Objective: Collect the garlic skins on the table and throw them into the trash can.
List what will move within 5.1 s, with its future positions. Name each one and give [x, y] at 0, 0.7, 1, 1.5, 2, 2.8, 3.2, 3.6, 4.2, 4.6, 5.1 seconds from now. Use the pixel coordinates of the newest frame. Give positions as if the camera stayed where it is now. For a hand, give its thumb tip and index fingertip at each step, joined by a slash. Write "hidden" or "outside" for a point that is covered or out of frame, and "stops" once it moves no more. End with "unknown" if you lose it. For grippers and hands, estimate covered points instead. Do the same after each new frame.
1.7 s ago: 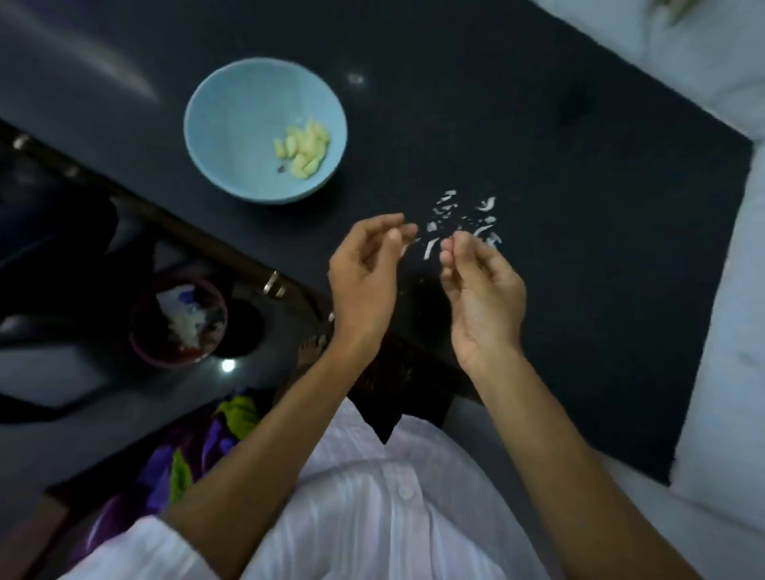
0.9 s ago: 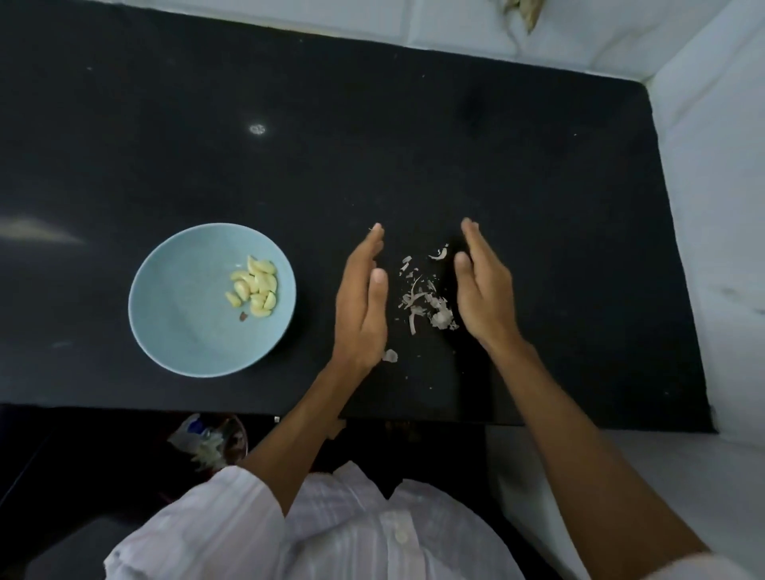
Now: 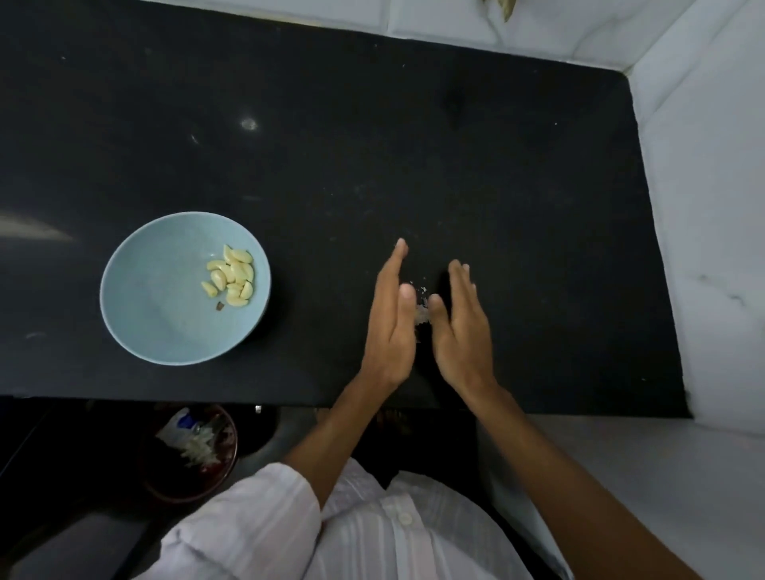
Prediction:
bunch of white garlic skins: [422, 311] [405, 343] [425, 339] [373, 349] [191, 481] [212, 445] [223, 441] [223, 441] [223, 441] hidden hidden
left hand: [406, 280]/[402, 244] [339, 294]/[345, 263] [343, 299]/[349, 269] [282, 368]/[294, 348] [163, 498]/[175, 467] [187, 476]/[196, 456] [195, 473]/[201, 458] [194, 473]/[199, 459] [193, 486]/[202, 465] [194, 499]/[198, 475] [196, 533]/[205, 496]
right hand: [437, 294]/[457, 263] [430, 344]/[401, 324] [447, 342]/[429, 324] [371, 342]/[369, 329] [181, 492]/[177, 480] [210, 445]/[204, 448] [213, 438]/[209, 436] [207, 442]/[211, 437] [197, 431]/[213, 437] [204, 424]/[211, 444] [228, 448]/[227, 471]

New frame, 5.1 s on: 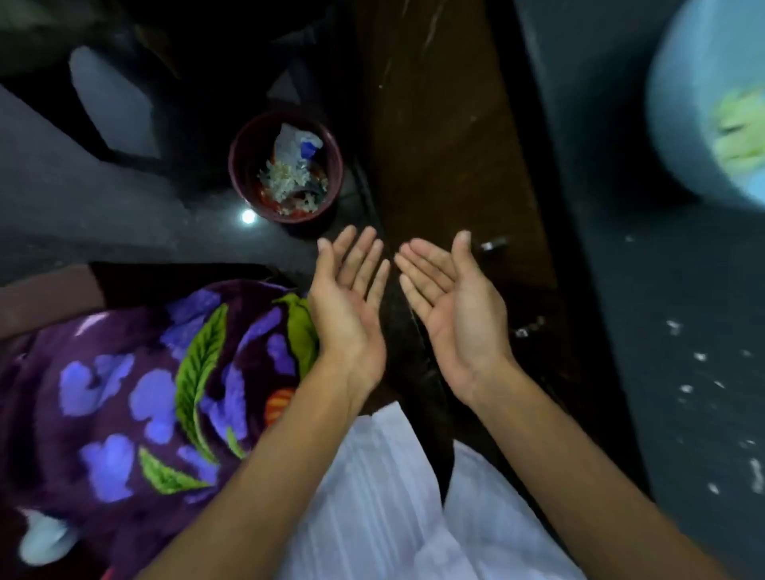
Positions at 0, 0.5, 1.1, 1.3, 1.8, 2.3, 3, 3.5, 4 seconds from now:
small garlic skin flakes: [723, 431] [723, 431] [723, 431] [723, 431] [723, 431] [686, 395] [705, 420] [720, 441] hidden
left hand: [324, 243]/[356, 230] outside outside outside outside outside outside outside outside
right hand: [461, 237]/[408, 245] outside outside outside outside outside [738, 366]/[745, 357] outside [644, 463]/[676, 431]

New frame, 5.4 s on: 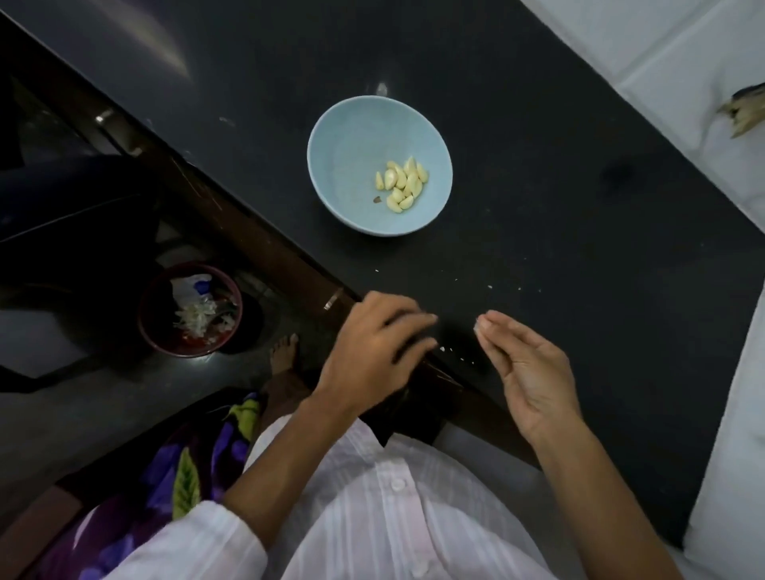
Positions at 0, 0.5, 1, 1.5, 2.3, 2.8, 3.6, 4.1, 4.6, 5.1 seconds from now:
small garlic skin flakes: [480, 326] [497, 376] [383, 390] [212, 307] hidden hidden hidden hidden hidden hidden
tiny garlic skin scraps: hidden hidden hidden hidden hidden hidden hidden hidden [441, 225] [475, 332]
left hand: [426, 332]/[426, 313] [442, 356]/[453, 357] [308, 343]/[305, 334] [191, 318]/[186, 318] [202, 337]/[202, 331] [206, 333]/[200, 322] [397, 308]/[410, 293] [473, 275]/[484, 253] [459, 272]/[465, 248] [466, 355]/[485, 340]
right hand: [482, 330]/[486, 318] [502, 378]/[505, 366] [392, 393]/[390, 379] [213, 315]/[215, 309] [224, 312]/[220, 313] [232, 314]/[223, 306] [472, 354]/[472, 310] [495, 324]/[493, 293] [488, 336]/[523, 324] [499, 364]/[516, 345]

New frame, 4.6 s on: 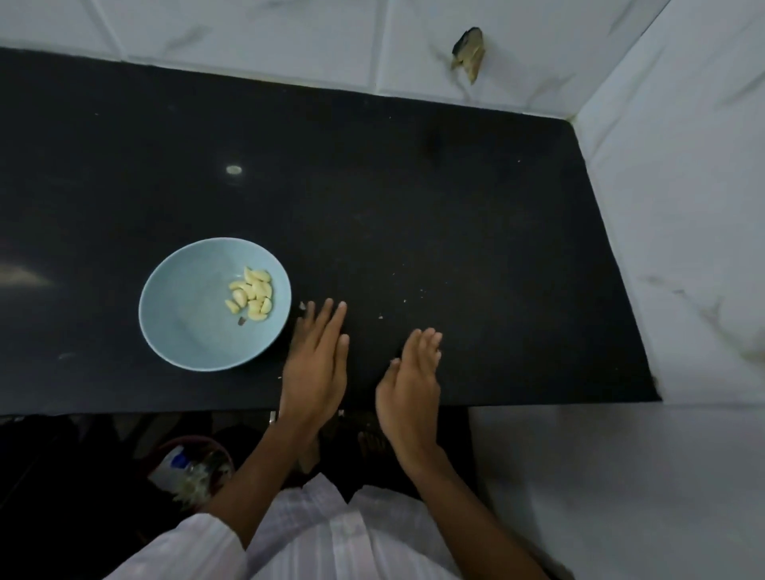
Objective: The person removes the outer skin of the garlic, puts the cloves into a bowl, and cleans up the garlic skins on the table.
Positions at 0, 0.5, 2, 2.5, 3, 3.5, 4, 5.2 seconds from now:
light blue bowl of peeled garlic: [215, 304] [215, 304] [215, 304] [215, 304] [215, 304] [215, 304] [215, 304] [402, 273]
tiny garlic skin scraps: [302, 306] [380, 375] hidden hidden hidden hidden hidden hidden
left hand: [340, 333]/[337, 305] [384, 399]/[396, 371] [142, 534]/[155, 508] [192, 511]/[186, 507] [208, 498]/[201, 490] [165, 490]/[160, 480] [116, 351]/[104, 335] [344, 275]/[345, 269]
right hand: [401, 360]/[422, 329] [425, 374]/[431, 347] [189, 513]/[181, 510] [201, 481]/[196, 483] [228, 469]/[219, 471] [232, 461]/[217, 458] [272, 301]/[292, 273] [460, 284]/[457, 269]

